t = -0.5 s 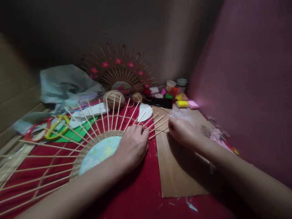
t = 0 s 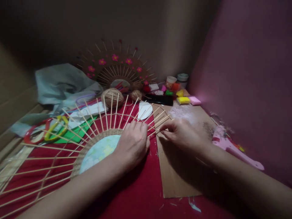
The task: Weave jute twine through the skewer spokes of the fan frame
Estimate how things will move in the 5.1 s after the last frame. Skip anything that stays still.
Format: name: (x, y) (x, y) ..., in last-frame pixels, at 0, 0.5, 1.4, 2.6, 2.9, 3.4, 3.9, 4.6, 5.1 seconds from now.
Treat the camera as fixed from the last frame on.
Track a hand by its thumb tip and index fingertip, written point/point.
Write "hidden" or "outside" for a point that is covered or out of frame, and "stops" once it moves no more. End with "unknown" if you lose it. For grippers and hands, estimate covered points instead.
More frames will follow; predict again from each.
skewer fan frame with floral center: (104, 136) (104, 137) (98, 135) (89, 140) (89, 141) (95, 141) (96, 142) (98, 143) (94, 142)
strand of jute twine: (156, 128) (155, 129) (154, 126) (152, 130) (152, 131) (152, 133) (152, 136) (151, 138) (153, 134)
left hand: (147, 136)/(145, 135) (147, 135)/(146, 134) (147, 131)/(145, 135) (147, 138)/(143, 142) (146, 141)/(144, 145) (166, 174)/(163, 180) (168, 178)/(168, 186) (160, 176)/(166, 168) (163, 165)/(166, 161)
right hand: (165, 132)/(158, 135) (163, 135)/(157, 137) (157, 132)/(156, 136) (156, 131)/(161, 135) (157, 133)/(160, 137) (156, 133)/(160, 138) (156, 135)/(164, 141) (157, 135)/(169, 148) (158, 136)/(168, 149)

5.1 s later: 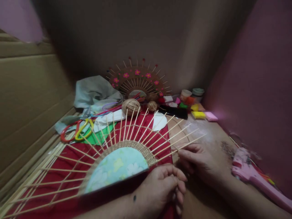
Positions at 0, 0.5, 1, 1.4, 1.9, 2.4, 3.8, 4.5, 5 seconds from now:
skewer fan frame with floral center: (120, 148) (121, 148) (119, 151) (120, 154) (121, 161) (122, 162) (122, 167) (121, 162) (131, 150)
strand of jute twine: (175, 149) (175, 150) (178, 152) (179, 150) (193, 135) (196, 133) (175, 154) (187, 154) (193, 149)
left hand: (182, 183)/(185, 179) (183, 170)/(183, 174) (174, 156)/(177, 160) (171, 157)/(171, 159) (172, 167)/(172, 172) (173, 170)/(172, 175) (176, 174)/(177, 179) (169, 169)/(168, 168) (147, 169)/(138, 157)
right hand: (177, 150)/(188, 166) (178, 152)/(182, 162) (181, 164)/(176, 159) (182, 157)/(175, 154) (203, 150)/(210, 155) (199, 135)/(199, 137) (172, 171)/(165, 171) (200, 169)/(184, 146) (202, 161)/(192, 145)

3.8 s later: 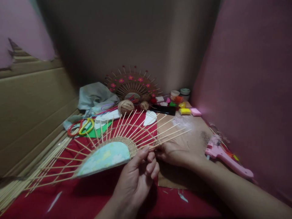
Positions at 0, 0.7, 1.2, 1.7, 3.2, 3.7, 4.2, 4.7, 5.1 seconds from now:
skewer fan frame with floral center: (109, 142) (111, 142) (119, 135) (128, 103) (111, 108) (109, 109) (106, 107) (113, 108) (114, 108)
strand of jute twine: (157, 141) (162, 137) (164, 132) (177, 113) (155, 117) (154, 116) (151, 114) (157, 116) (159, 118)
left hand: (150, 149)/(150, 152) (147, 147)/(147, 147) (131, 148)/(125, 141) (138, 119)/(135, 115) (131, 120)/(130, 116) (130, 120)/(129, 116) (129, 119)/(128, 117) (135, 122)/(131, 121) (136, 122)/(132, 121)
right hand: (155, 154)/(149, 155) (168, 146)/(162, 132) (169, 140)/(164, 130) (175, 114)/(175, 115) unknown

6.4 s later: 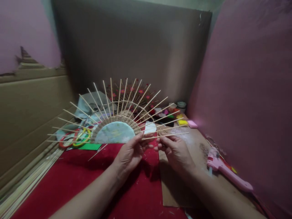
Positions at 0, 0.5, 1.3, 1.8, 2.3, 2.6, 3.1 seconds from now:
skewer fan frame with floral center: (116, 122) (117, 122) (119, 123) (119, 123) (121, 122) (124, 127) (125, 128)
strand of jute twine: (158, 135) (159, 135) (160, 137) (159, 137) (159, 138) (159, 141) (159, 143)
left hand: (144, 135)/(147, 134) (145, 136)/(147, 135) (147, 138)/(151, 137) (147, 138)/(151, 137) (147, 139)/(151, 139) (148, 141)/(148, 141) (152, 143)/(155, 143)
right hand: (161, 137)/(160, 136) (162, 138)/(160, 138) (163, 142)/(164, 139) (164, 140)/(164, 139) (162, 143)/(164, 141) (161, 146)/(163, 143) (161, 147)/(158, 144)

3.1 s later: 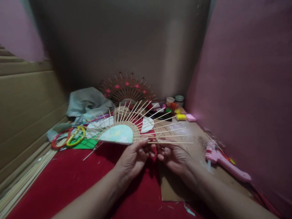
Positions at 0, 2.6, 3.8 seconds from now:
strand of jute twine: (156, 139) (167, 128) (172, 129)
left hand: (149, 139)/(152, 139) (151, 147)/(154, 143) (152, 145)/(155, 135)
right hand: (158, 143)/(155, 140) (172, 133)/(174, 129) (178, 131)/(179, 131)

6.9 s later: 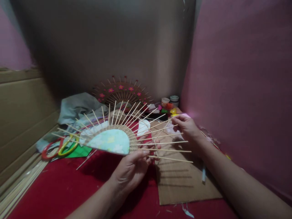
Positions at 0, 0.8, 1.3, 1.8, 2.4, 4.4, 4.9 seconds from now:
skewer fan frame with floral center: (113, 129) (117, 128) (113, 129) (112, 131) (115, 138) (145, 166) (142, 166)
strand of jute twine: (167, 123) (162, 134) (158, 143) (157, 144) (150, 133) (148, 126) (150, 127)
left hand: (150, 151)/(153, 149) (154, 160)/(164, 154) (153, 154)/(159, 151) (149, 147)/(149, 150) (152, 149)/(156, 151) unknown

